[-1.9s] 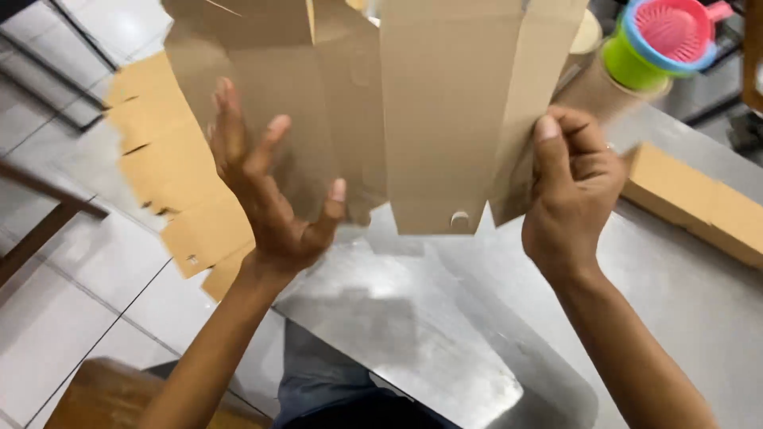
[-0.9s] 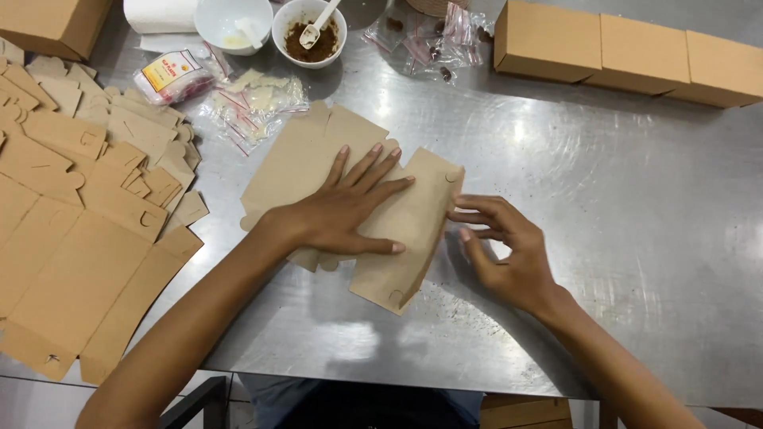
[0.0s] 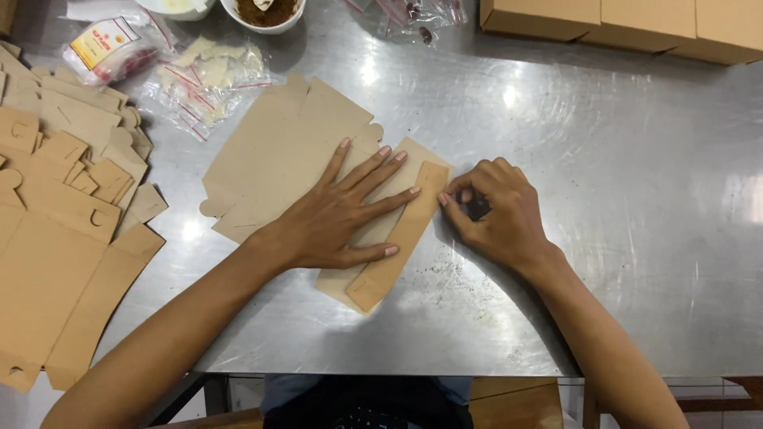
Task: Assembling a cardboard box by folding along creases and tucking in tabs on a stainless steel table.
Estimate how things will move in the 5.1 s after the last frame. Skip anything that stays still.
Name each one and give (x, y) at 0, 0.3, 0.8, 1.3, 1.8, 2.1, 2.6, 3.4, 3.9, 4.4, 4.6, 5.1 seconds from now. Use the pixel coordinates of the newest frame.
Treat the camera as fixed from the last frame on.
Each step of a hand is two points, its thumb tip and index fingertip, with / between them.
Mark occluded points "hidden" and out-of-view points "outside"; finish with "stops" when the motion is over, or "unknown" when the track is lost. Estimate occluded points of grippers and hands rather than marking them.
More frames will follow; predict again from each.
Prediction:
right hand: (440, 195)/(451, 195) (432, 207)/(442, 207) (402, 249)/(425, 257) (382, 279)/(402, 283) (432, 212)/(443, 217) (441, 201)/(450, 207) (442, 196)/(453, 204) (387, 268)/(403, 273) (411, 236)/(429, 238) (445, 192)/(456, 201) (429, 209)/(440, 214) (381, 292)/(410, 187)

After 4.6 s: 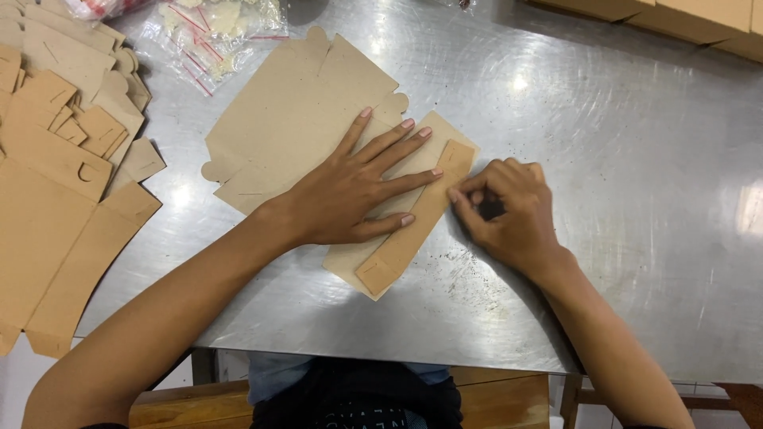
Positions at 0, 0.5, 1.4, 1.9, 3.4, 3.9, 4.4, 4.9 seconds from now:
flat die-cut cardboard box blank: (339, 161) (339, 160) (348, 165) (430, 251) (365, 183) (361, 182) stops
left hand: (414, 221)/(442, 173) (415, 220)/(447, 170) (402, 207)/(433, 135) (315, 369)/(394, 225) (467, 248)/(489, 161) (453, 246)/(471, 165) (453, 246)/(470, 164) (455, 242)/(442, 193)
right hand: (450, 191)/(462, 197) (394, 274)/(437, 164) (453, 225)/(413, 194) (559, 224)/(585, 227) (470, 208)/(479, 162) (452, 254)/(484, 128) (462, 207)/(488, 118) (477, 150)/(484, 110)

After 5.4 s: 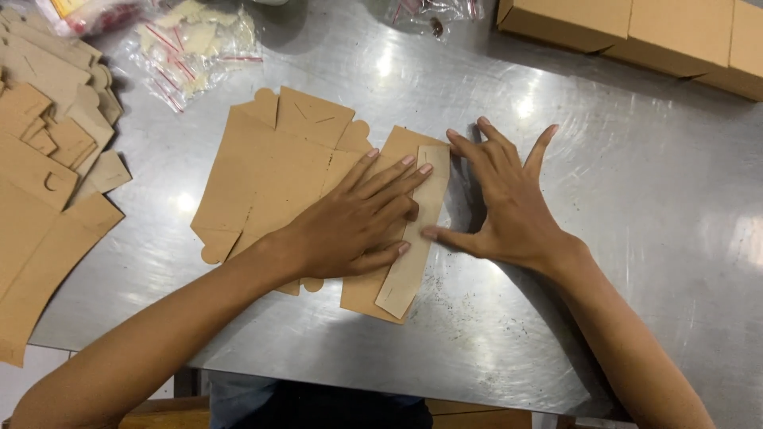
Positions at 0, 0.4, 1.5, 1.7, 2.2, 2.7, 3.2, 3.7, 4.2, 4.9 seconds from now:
right hand: (426, 239)/(450, 134) (407, 289)/(443, 149) (440, 184)/(457, 125) (431, 211)/(456, 125) (418, 262)/(453, 126) (409, 283)/(444, 137) (433, 202)/(463, 115) (439, 186)/(455, 124) (423, 240)/(458, 118) (408, 270)/(457, 129)

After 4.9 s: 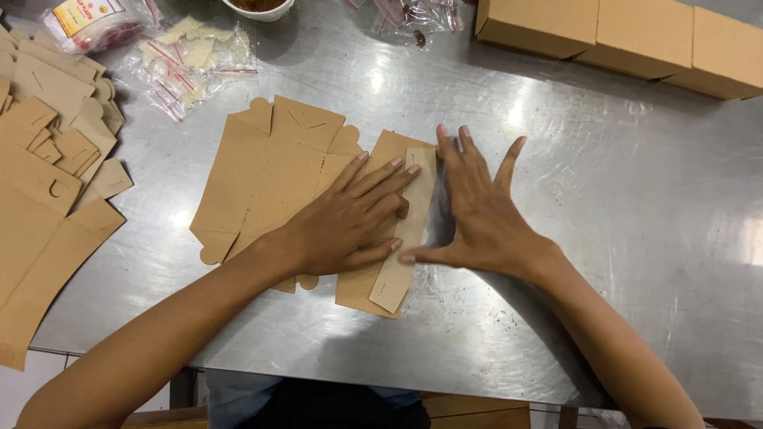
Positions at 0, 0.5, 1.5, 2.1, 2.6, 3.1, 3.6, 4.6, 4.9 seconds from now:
flat die-cut cardboard box blank: (314, 203) (314, 202) (341, 233) (329, 219) (316, 230) (307, 218) stops
left hand: (400, 246)/(394, 214) (401, 245)/(397, 214) (347, 186)/(355, 124) (140, 37)/(194, 21) (390, 275)/(402, 195) (397, 297)/(412, 263) (395, 288)/(411, 259) stops
right hand: (400, 265)/(440, 129) (424, 186)/(459, 110) (441, 258)/(445, 258) (439, 217)/(460, 150) (453, 217)/(447, 207) (435, 259)/(423, 248) (430, 237)/(430, 217) (427, 241)/(429, 212) (425, 234)/(433, 212)

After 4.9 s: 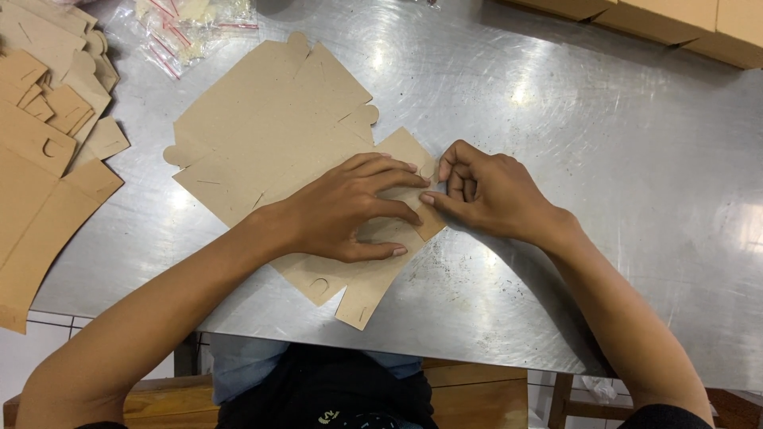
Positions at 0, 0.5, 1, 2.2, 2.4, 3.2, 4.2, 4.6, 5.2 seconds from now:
flat die-cut cardboard box blank: (310, 180) (309, 181) (308, 181) (297, 191) (294, 187) stops
left hand: (403, 250)/(417, 225) (402, 252)/(418, 227) (361, 326)/(427, 218) (377, 309)/(425, 223) (388, 296)/(418, 199) (395, 311)/(414, 194) (379, 294)/(413, 192) (386, 297)/(414, 189) (394, 306)/(414, 191)
right hand: (434, 202)/(442, 180) (446, 226)/(441, 189) (431, 220)/(440, 189) (415, 255)/(403, 201) (384, 296)/(372, 191) (376, 288)/(376, 183) stops

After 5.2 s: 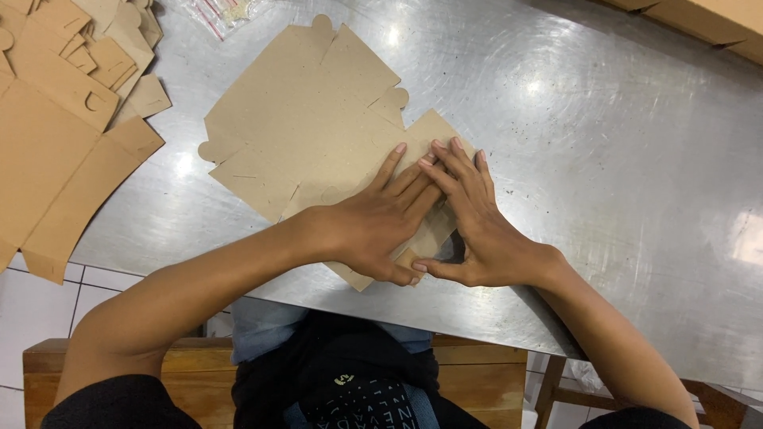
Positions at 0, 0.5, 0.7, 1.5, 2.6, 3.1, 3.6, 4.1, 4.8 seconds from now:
left hand: (421, 285)/(452, 175) (408, 275)/(452, 179) (406, 270)/(453, 179) (427, 286)/(454, 177) (404, 271)/(454, 178) (404, 269)/(454, 209) (404, 268)/(412, 253) (420, 292)/(403, 274) (405, 277)/(453, 267)
right hand: (413, 267)/(422, 163) (411, 267)/(419, 164) (411, 267)/(419, 164) (413, 266)/(422, 165) (480, 229)/(475, 202) (461, 189)/(469, 176) (475, 225)/(456, 182) (495, 173)/(481, 157) (498, 162)/(495, 139)

